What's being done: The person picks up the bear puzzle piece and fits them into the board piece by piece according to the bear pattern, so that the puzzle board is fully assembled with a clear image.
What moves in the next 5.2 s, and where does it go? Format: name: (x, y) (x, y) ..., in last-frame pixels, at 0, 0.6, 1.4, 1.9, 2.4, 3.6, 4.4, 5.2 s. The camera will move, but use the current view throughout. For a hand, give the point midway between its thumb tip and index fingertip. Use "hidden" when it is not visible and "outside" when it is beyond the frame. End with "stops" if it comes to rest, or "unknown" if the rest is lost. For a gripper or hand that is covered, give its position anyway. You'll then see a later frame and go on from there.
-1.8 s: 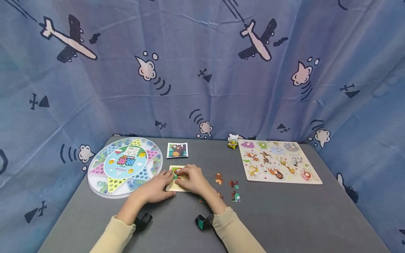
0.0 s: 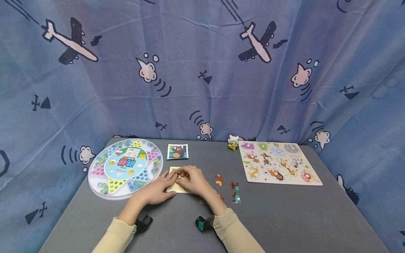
orange and brown bear torso puzzle piece: (220, 181) (220, 181) (220, 181) (219, 180) (219, 180) (219, 173) (194, 169) (182, 175)
right hand: (184, 176) (201, 166) (230, 172) (228, 179) (227, 179) (227, 172) (203, 168) (191, 175)

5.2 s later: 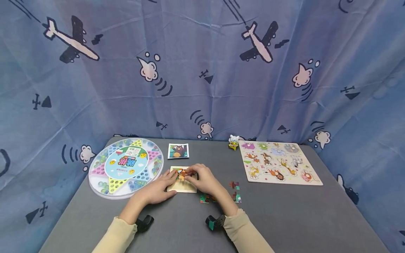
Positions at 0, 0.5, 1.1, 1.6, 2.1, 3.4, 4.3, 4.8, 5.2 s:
right hand: (192, 175) (191, 177) (191, 178) (192, 178) (192, 178) (192, 178) (198, 169) (232, 165) (245, 173)

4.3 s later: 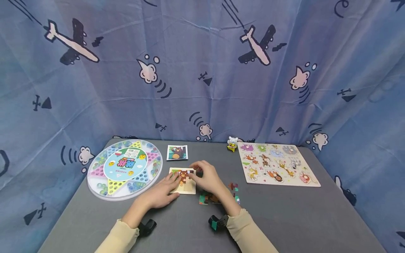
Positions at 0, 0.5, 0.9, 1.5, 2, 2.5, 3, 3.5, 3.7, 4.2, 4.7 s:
right hand: (197, 170) (231, 166) (244, 174) (243, 184) (243, 187) (243, 187) (242, 187) (243, 186) (243, 186) (242, 185) (241, 182)

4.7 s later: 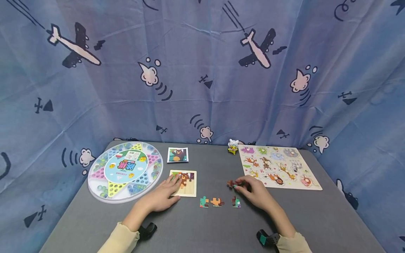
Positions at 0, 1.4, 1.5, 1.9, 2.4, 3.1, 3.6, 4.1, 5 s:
dark brown and purple puzzle piece: (232, 184) (192, 181) stops
right hand: (242, 185) (199, 182) stops

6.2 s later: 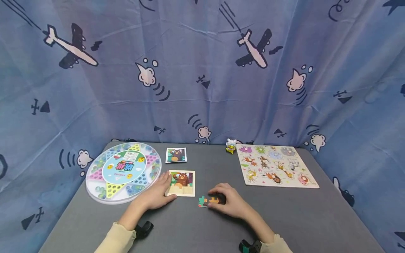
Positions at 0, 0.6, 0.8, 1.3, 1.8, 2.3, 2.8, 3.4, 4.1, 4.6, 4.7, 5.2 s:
teal corner puzzle piece: (203, 202) (203, 202) (203, 201) (203, 201) (202, 200) (203, 199) (205, 192) (190, 183) (172, 185) stops
right hand: (214, 199) (215, 204) (216, 204) (214, 203) (211, 202) (212, 200) (214, 193) (200, 184) (181, 186) stops

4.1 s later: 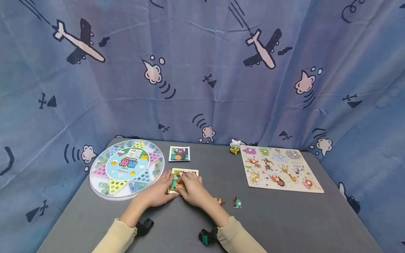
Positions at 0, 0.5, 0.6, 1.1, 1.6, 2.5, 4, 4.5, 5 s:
left hand: (182, 183) (182, 183) (182, 183) (183, 189) (183, 192) (184, 192) (183, 192) (184, 191) (186, 184)

